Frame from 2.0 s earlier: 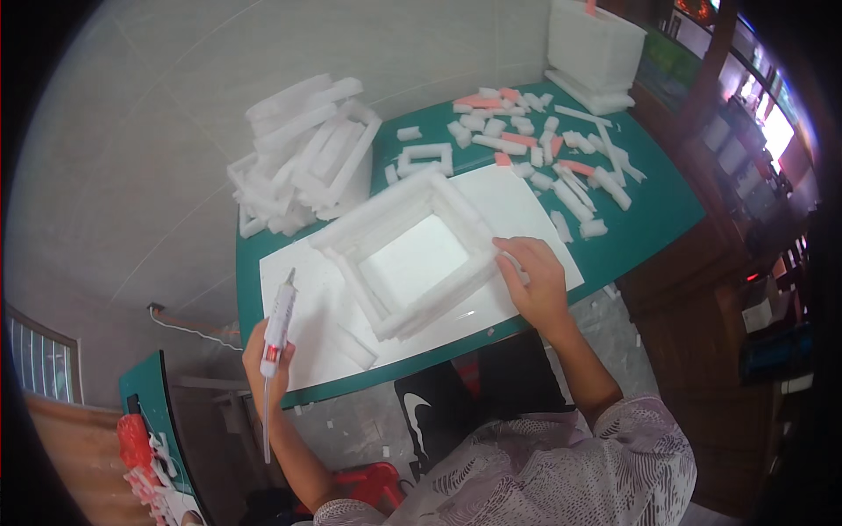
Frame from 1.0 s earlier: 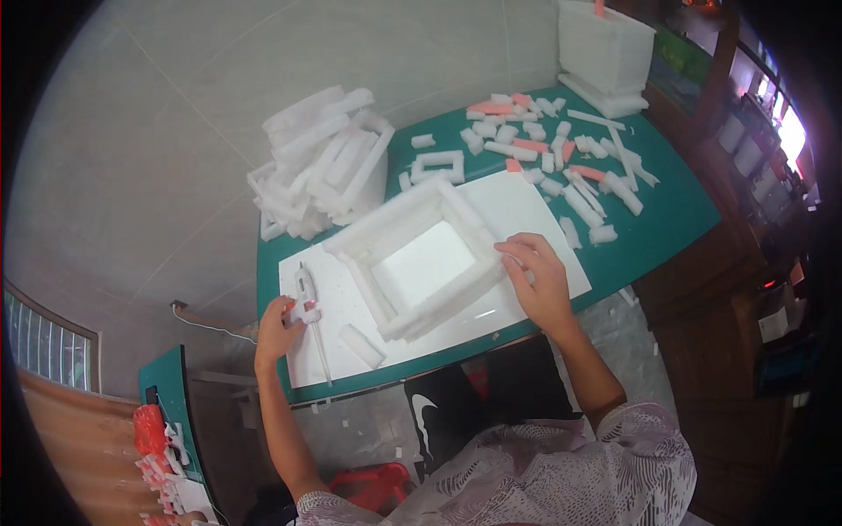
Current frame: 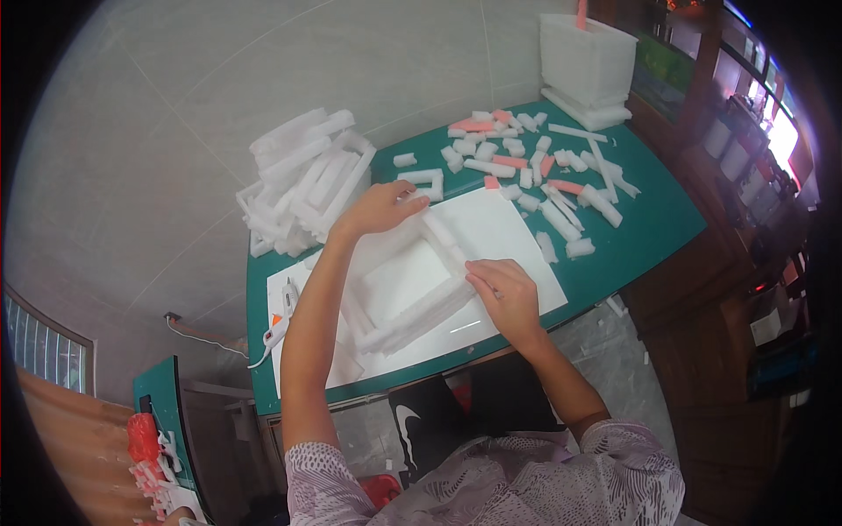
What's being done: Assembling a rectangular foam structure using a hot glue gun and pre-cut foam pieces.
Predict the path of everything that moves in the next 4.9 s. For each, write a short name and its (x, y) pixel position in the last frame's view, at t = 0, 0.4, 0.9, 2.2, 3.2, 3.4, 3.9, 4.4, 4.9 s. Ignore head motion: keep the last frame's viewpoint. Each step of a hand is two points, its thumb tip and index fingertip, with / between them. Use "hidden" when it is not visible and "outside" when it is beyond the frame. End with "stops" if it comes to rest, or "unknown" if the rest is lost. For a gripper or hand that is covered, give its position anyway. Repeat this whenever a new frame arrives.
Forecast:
left hand: (426, 199)/(414, 197) (431, 220)/(412, 194) (427, 224)/(408, 197) (430, 225)/(413, 196) (428, 227)/(413, 196) stops
right hand: (474, 280)/(473, 266) (474, 277)/(474, 266) (473, 281)/(472, 271) (458, 242)/(463, 249) (453, 237)/(463, 250) (455, 237)/(462, 249) (451, 238)/(446, 229) (446, 240)/(445, 236) (449, 238)/(446, 238)

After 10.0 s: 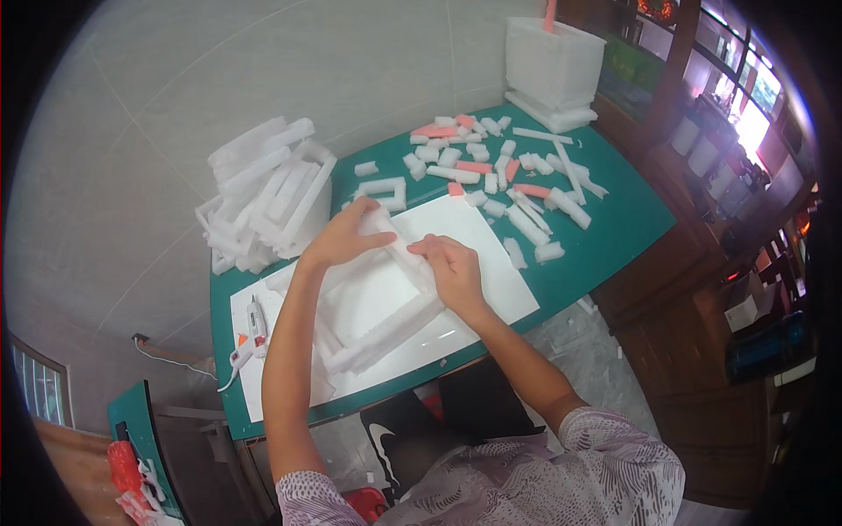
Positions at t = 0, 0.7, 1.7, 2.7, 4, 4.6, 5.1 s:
left hand: (394, 238)/(376, 207) (396, 235)/(378, 205) (344, 232)/(342, 208) (340, 361)/(316, 328) (351, 355)/(342, 339) (353, 355)/(344, 339) (347, 368)/(325, 335)
right hand: (427, 244)/(415, 250) (461, 239)/(431, 253) (594, 252)/(594, 239) (438, 285)/(415, 275) (440, 297)/(426, 289) (434, 300)/(428, 288) (445, 301)/(424, 275)

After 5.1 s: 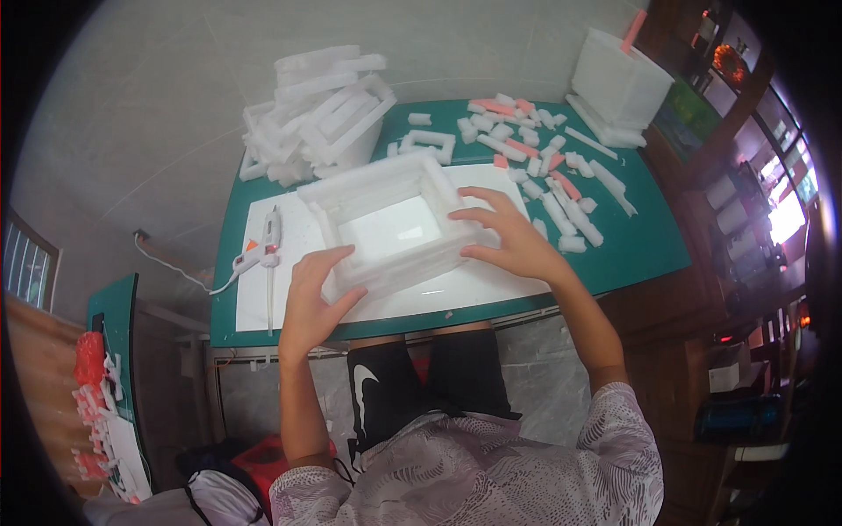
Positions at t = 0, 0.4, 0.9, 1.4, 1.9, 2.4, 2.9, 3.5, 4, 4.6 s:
white hot glue gun: (271, 238) (271, 238) (271, 238) (271, 240) (272, 240) (232, 208) (228, 147) (260, 150) (274, 138) (276, 138)
long white foam strip: (414, 258) (414, 258) (414, 258) (404, 263) (370, 208) (403, 111) (431, 111) (420, 113) (409, 121) (407, 124)
left hand: (357, 293)/(346, 253) (270, 336)/(265, 328) (302, 318)/(297, 301) (245, 275)/(243, 245) (249, 272)/(256, 245) (236, 231)/(230, 215) (241, 154)/(242, 135) (263, 175)/(267, 146) (271, 153)/(282, 132) (273, 151)/(280, 129)
right hand: (471, 254)/(459, 223) (619, 268)/(605, 255) (508, 304)/(503, 286) (414, 283)/(394, 259) (396, 215)/(372, 189) (412, 126)/(396, 94) (427, 117)/(415, 88) (418, 121)/(409, 93) (415, 126)/(400, 108) (414, 125)/(394, 110)

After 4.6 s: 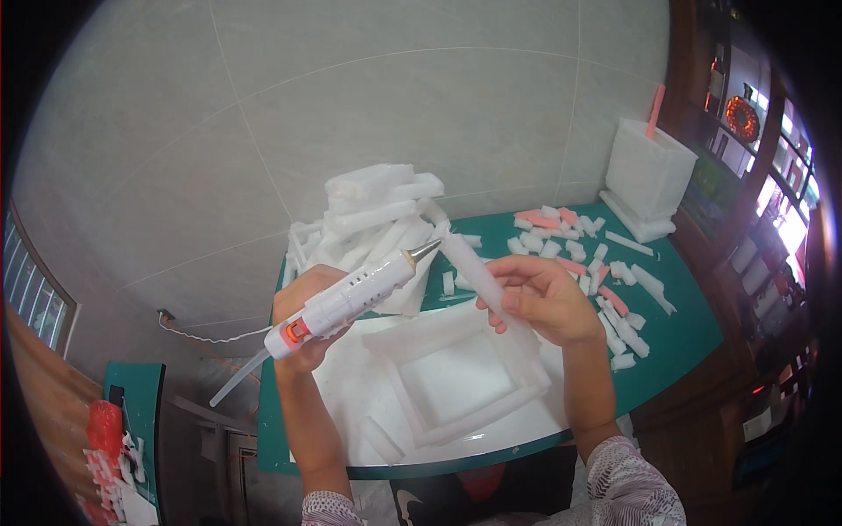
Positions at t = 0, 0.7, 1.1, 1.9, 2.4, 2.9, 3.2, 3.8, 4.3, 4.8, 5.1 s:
white hot glue gun: (345, 301) (362, 303) (396, 313) (395, 314) (395, 316) (396, 317) (398, 316) (395, 317) (413, 336) stops
long white foam strip: (489, 291) (495, 271) (492, 273) (491, 274) (492, 273) (495, 270) (493, 270) (502, 262) (522, 233) stops
left hand: (346, 321)/(346, 285) (352, 323)/(367, 291) (376, 338)/(397, 296) (390, 338)/(393, 309) (391, 341)/(394, 312) (391, 341)/(394, 313) (389, 342)/(394, 313) (391, 341)/(396, 312) (402, 354)/(410, 331) (394, 356)/(397, 334) (392, 356)/(399, 334)
right hand: (503, 301)/(474, 273) (505, 281)/(480, 252) (503, 276)/(474, 252) (503, 279)/(475, 252) (504, 277)/(476, 250) (508, 271)/(479, 245) (506, 273)/(478, 247) (513, 262)/(487, 235) (533, 237)/(514, 205) stops

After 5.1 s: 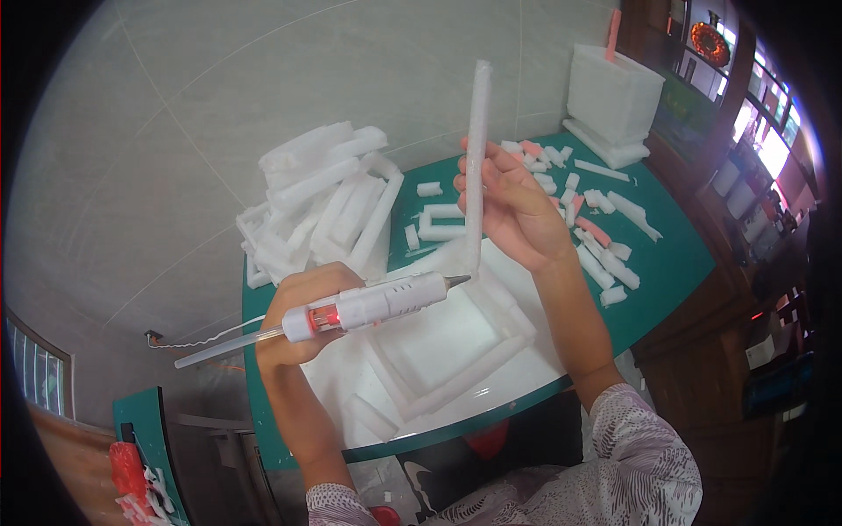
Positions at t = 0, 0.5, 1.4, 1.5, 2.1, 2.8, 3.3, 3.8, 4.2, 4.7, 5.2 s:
white hot glue gun: (370, 305) (325, 315) (306, 355) (313, 352) (314, 383) stops
long white foam strip: (475, 171) (515, 156) (445, 330) (450, 328) (427, 360) (452, 358) (458, 354) (460, 349) stops
left hand: (356, 331)/(357, 305) (316, 344)/(321, 317) (293, 380)/(290, 361) (299, 380)/(294, 361) (384, 378)/(381, 354) (414, 375)/(411, 364) (422, 372)/(419, 364) (427, 370)/(422, 361) (429, 370)/(426, 362) (429, 371)/(435, 361) (428, 372)/(444, 359)
right hand: (488, 171)/(458, 138) (530, 157)/(501, 127) (451, 334)/(434, 327) (454, 331)/(437, 324) (448, 347)/(430, 338) (483, 289)/(472, 277) (525, 239)/(518, 232) (506, 289)/(496, 272) (501, 316)/(491, 286) (496, 321)/(487, 292) (491, 326)/(485, 297)

